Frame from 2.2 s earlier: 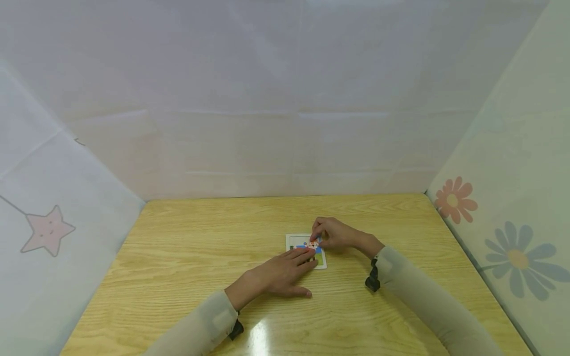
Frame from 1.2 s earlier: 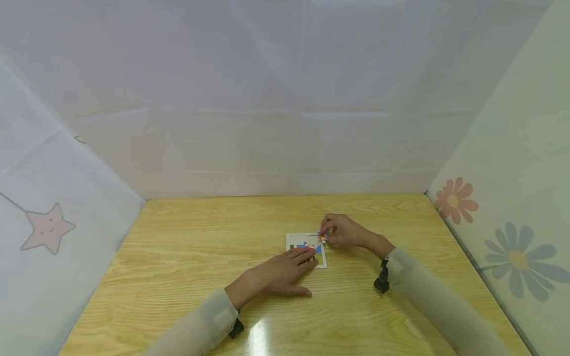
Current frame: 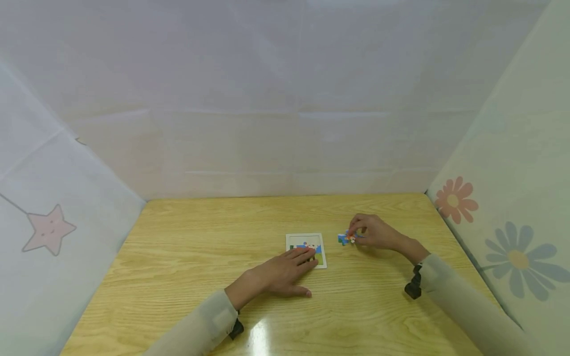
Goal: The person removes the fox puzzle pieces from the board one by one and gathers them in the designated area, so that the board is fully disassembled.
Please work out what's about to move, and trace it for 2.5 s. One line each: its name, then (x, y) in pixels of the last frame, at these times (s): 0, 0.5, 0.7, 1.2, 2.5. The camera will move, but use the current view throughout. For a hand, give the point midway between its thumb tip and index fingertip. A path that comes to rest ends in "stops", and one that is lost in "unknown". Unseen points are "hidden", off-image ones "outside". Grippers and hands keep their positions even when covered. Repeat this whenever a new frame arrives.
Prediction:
fox head corner puzzle piece: (353, 238) (367, 239) (371, 239) (379, 241) (379, 238)
right hand: (343, 239) (358, 240) (363, 240) (372, 241) (360, 240)

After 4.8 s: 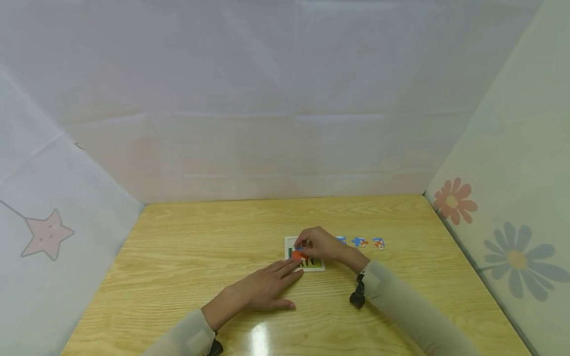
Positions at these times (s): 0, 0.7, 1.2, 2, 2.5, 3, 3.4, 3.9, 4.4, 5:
orange and dark green puzzle piece: (295, 253) (295, 253) (295, 254) (296, 253) (298, 251) (306, 250) (317, 249) (327, 251) (338, 253) (346, 256)
right hand: (289, 250) (289, 252) (288, 252) (289, 252) (292, 249) (301, 248) (311, 248) (321, 251) (333, 254) (341, 255)

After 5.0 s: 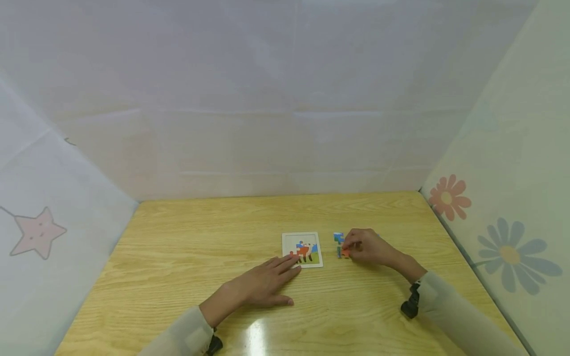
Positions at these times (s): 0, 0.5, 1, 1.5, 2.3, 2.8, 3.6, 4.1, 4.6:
right hand: (338, 252) (339, 253) (338, 254) (331, 252) (307, 247) (298, 247) stops

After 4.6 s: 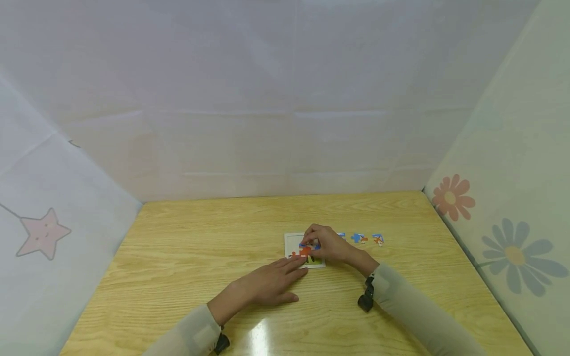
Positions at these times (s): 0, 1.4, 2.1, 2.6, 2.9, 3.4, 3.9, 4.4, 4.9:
orange and blue fox body puzzle piece: (306, 249) (309, 247) (317, 245) (331, 245) (340, 245) (354, 248) (363, 253) stops
right hand: (296, 250) (300, 246) (311, 244) (324, 245) (333, 247) (348, 249) (356, 254) stops

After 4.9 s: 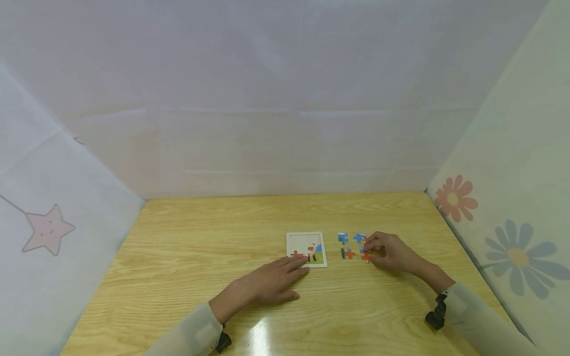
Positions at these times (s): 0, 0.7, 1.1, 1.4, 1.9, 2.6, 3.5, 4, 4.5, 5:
right hand: (359, 257) (345, 247) (327, 244) (320, 243) (311, 245) stops

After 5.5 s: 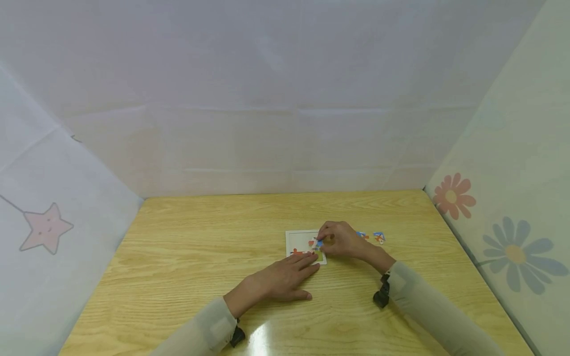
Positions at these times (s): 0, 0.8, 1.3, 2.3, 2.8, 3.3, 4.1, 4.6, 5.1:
white, blue and green puzzle piece: (317, 244) (336, 244) (350, 246) (380, 248) (385, 251) (386, 252) (384, 253) (383, 254) hidden
right hand: (312, 246) (330, 246) (347, 248) (376, 250) (381, 252) (380, 256) (351, 242) (323, 238) (305, 240)

